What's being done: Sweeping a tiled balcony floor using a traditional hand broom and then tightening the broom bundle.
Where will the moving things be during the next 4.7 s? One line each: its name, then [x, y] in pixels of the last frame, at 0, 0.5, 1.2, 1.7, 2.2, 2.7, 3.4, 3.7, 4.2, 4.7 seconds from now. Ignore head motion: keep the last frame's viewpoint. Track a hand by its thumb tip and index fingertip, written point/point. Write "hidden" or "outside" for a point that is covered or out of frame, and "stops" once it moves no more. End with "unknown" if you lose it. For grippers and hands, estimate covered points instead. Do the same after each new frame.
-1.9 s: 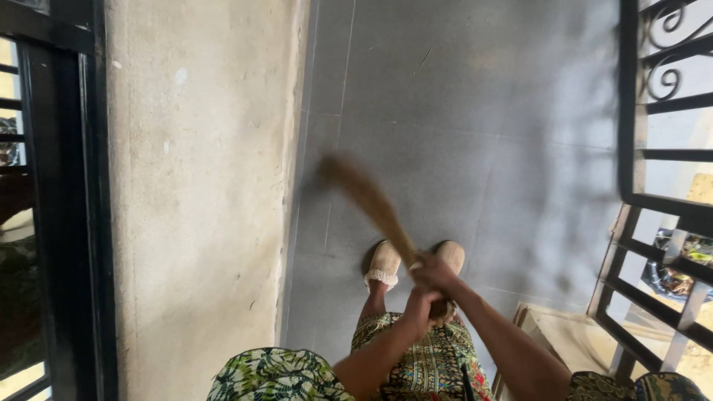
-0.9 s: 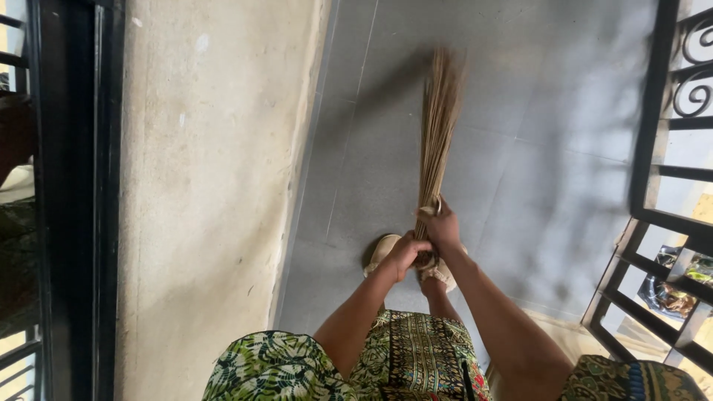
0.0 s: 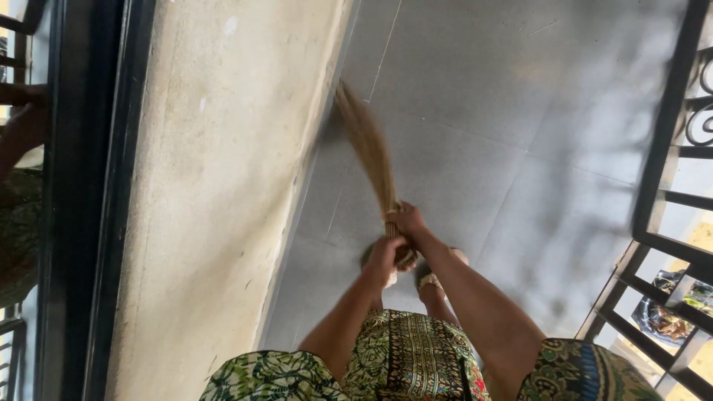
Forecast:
brown stick hand broom: [380, 178] [358, 206] [390, 212] [580, 172] [584, 182] outside hidden hidden hidden hidden
left hand: [405, 235]/[411, 241] [404, 272]/[404, 272] [446, 283]/[452, 290] [515, 331]/[505, 292] [481, 358]/[503, 326] outside/[578, 396] unknown
right hand: [385, 217]/[395, 199] [381, 251]/[386, 231] [414, 263]/[422, 243] [520, 254]/[513, 245] [504, 357]/[467, 333] outside outside unknown

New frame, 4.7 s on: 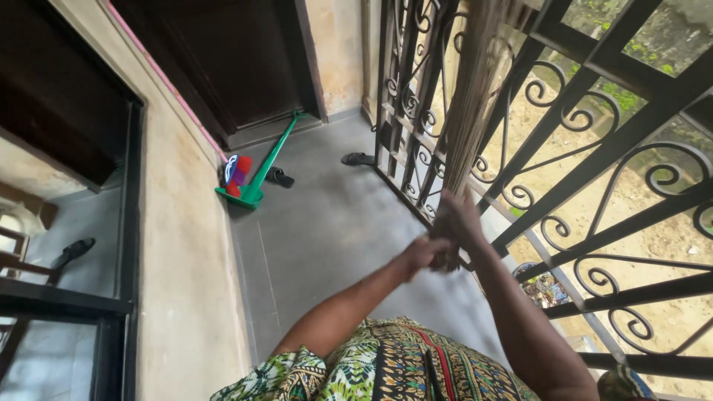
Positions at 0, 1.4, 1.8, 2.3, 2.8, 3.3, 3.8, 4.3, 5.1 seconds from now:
brown stick hand broom: [466, 134] [429, 266] [478, 139] [478, 178] [436, 167] [365, 125] [363, 98] [380, 66] [359, 56]
left hand: [451, 246]/[455, 250] [449, 289]/[456, 302] [478, 275]/[473, 253] [442, 307]/[439, 294] [424, 298]/[413, 290] [377, 260]/[375, 251] [335, 231]/[337, 215] [322, 179]/[315, 166] [325, 167]/[311, 149]
right hand: [441, 199]/[451, 188] [429, 275]/[426, 273] [463, 217]/[483, 188] [438, 238]/[445, 237] [405, 235]/[416, 228] [349, 157]/[355, 149] [336, 119]/[340, 119] [363, 77]/[366, 81] [345, 68]/[350, 67]

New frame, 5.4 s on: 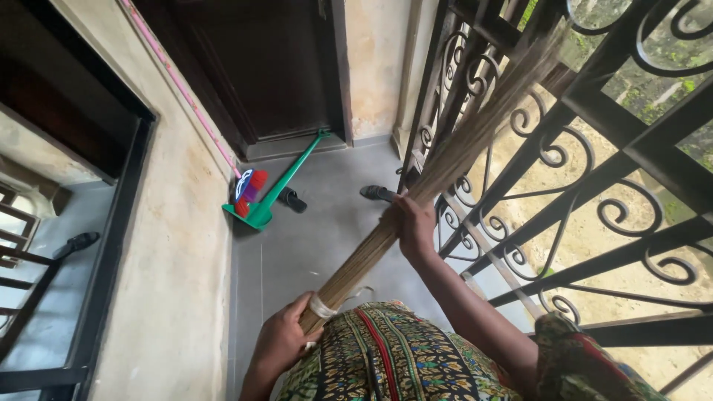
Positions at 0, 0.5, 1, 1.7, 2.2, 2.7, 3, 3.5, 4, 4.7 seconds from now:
brown stick hand broom: [423, 192] [403, 184] [388, 179] [394, 180] [394, 191] [375, 124] [383, 163] [372, 141] [398, 222] [413, 285]
left hand: [322, 330]/[314, 290] [298, 308]/[295, 272] [291, 300]/[291, 267] [310, 292]/[304, 262] [306, 293]/[302, 263] [315, 257]/[312, 230] [305, 291]/[303, 257] [304, 285]/[297, 251] [280, 303]/[289, 273] [312, 334]/[319, 302]
right hand: [397, 196]/[405, 191] [378, 190]/[387, 187] [363, 185]/[378, 179] [373, 186]/[381, 183] [374, 196]/[382, 196] [362, 132]/[373, 129] [362, 177]/[372, 171] [352, 161]/[365, 155] [378, 225]/[387, 226] [405, 275]/[404, 278]

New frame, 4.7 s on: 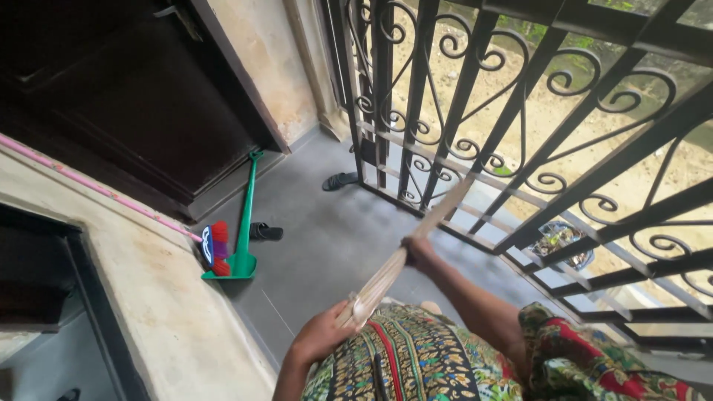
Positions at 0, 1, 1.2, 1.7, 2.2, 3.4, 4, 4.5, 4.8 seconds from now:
brown stick hand broom: [417, 236] [401, 159] [420, 129] [535, 55] outside [636, 316] outside outside [675, 325]
left hand: [356, 330]/[343, 299] [331, 338]/[319, 302] [341, 328]/[326, 292] [420, 256]/[408, 211] [507, 278]/[493, 222] outside outside outside outside
right hand: [402, 234]/[403, 237] [377, 188]/[383, 181] [386, 178]/[394, 165] [522, 63]/[528, 36] outside [654, 361]/[657, 318] [680, 320]/[695, 283] outside [660, 346]/[668, 290]

